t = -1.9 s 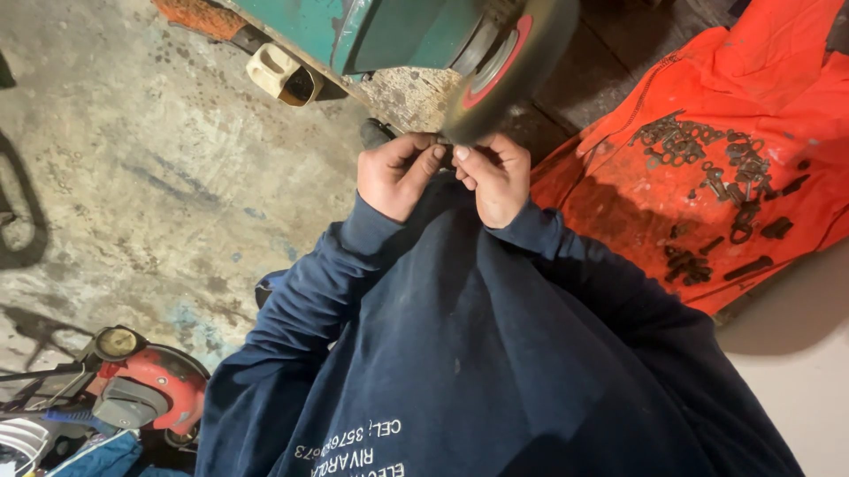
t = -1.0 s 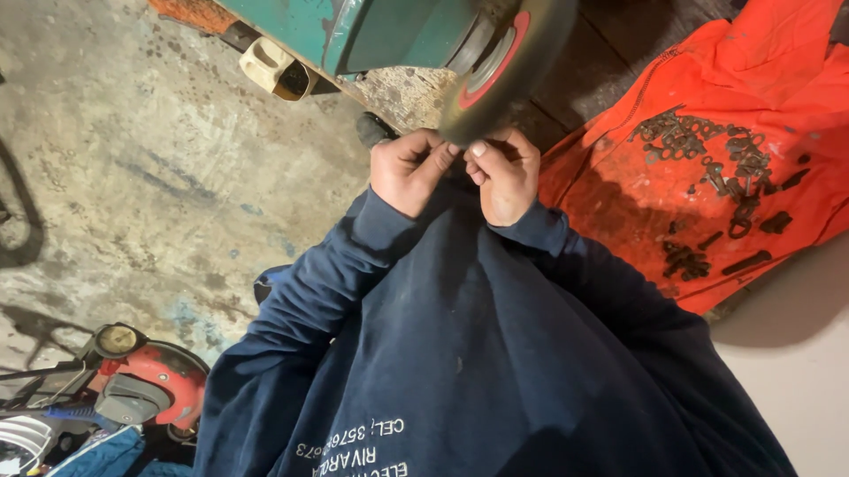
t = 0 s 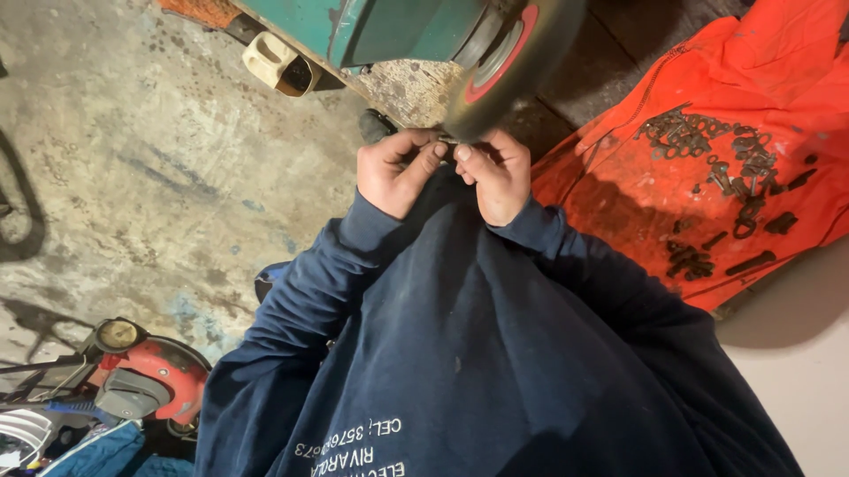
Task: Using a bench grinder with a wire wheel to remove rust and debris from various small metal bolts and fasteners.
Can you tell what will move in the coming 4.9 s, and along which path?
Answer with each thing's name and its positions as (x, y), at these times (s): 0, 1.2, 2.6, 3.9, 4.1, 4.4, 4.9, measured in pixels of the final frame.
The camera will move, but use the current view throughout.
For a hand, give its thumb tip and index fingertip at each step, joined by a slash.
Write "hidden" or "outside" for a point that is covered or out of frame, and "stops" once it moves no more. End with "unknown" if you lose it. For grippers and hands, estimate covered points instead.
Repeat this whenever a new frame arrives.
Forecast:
small metal bolt: (448, 140) (460, 141) (447, 136) (466, 143) (460, 144) (450, 140) (449, 140)

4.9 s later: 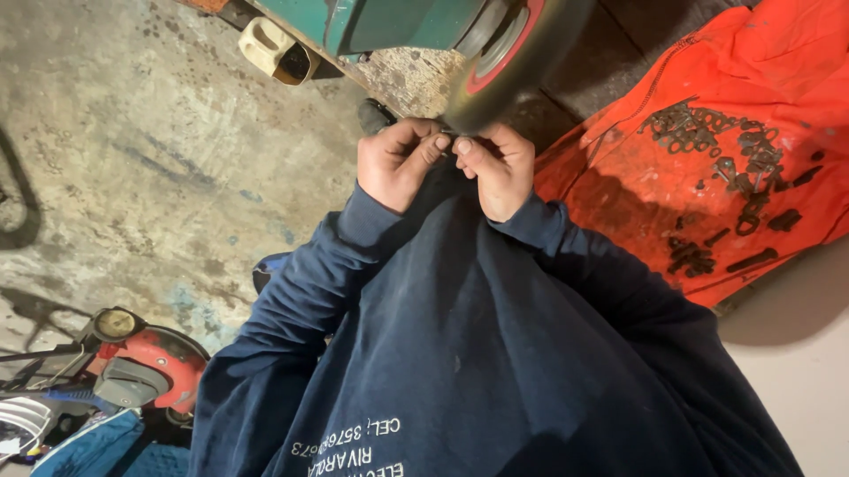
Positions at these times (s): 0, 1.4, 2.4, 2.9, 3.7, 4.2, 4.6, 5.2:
left hand: (443, 139)/(440, 137) (446, 139)/(445, 132) (450, 137)/(452, 144) (433, 156)/(443, 135) (442, 144)/(444, 131) (448, 136)/(447, 135) stops
right hand: (464, 141)/(461, 137) (463, 139)/(457, 148) (466, 136)/(457, 149) (464, 143)/(461, 156) (456, 146)/(459, 139) (465, 136)/(465, 137) (473, 131)/(465, 141) (477, 123)/(462, 148)

